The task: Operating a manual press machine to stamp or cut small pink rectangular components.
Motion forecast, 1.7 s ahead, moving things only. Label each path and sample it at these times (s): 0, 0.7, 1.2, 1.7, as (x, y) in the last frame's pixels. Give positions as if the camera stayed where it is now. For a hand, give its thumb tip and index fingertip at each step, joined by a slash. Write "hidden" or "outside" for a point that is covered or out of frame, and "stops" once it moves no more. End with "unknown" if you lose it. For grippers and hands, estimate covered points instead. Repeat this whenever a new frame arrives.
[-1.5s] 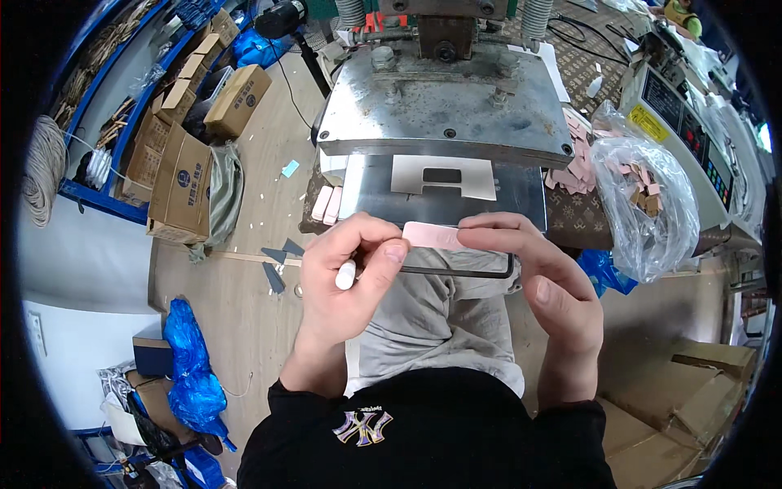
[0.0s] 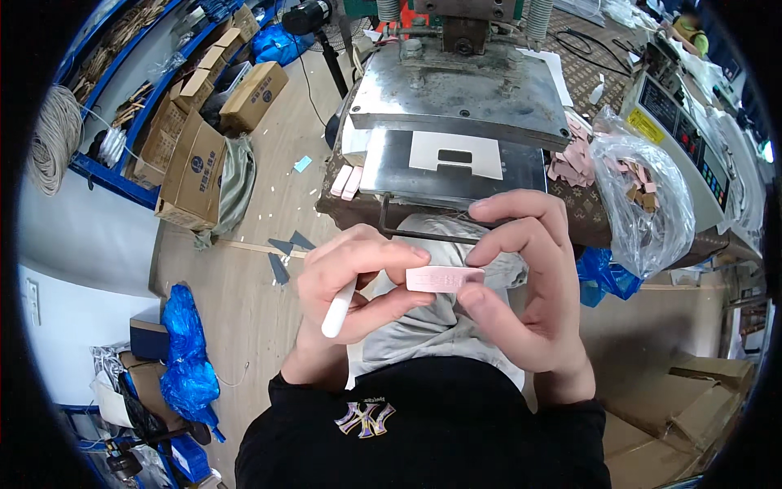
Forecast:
small pink rectangular piece: (444, 280) (453, 270) (568, 211) hidden
white stick tool: (338, 308) (354, 302) (410, 311) (404, 286)
left hand: (428, 296)/(418, 254) (442, 295)/(430, 252) (444, 297)/(453, 269) (416, 279)/(419, 269)
right hand: (469, 285)/(482, 265) (497, 259)/(488, 259) (577, 225)/(573, 228) (598, 245)/(608, 237)

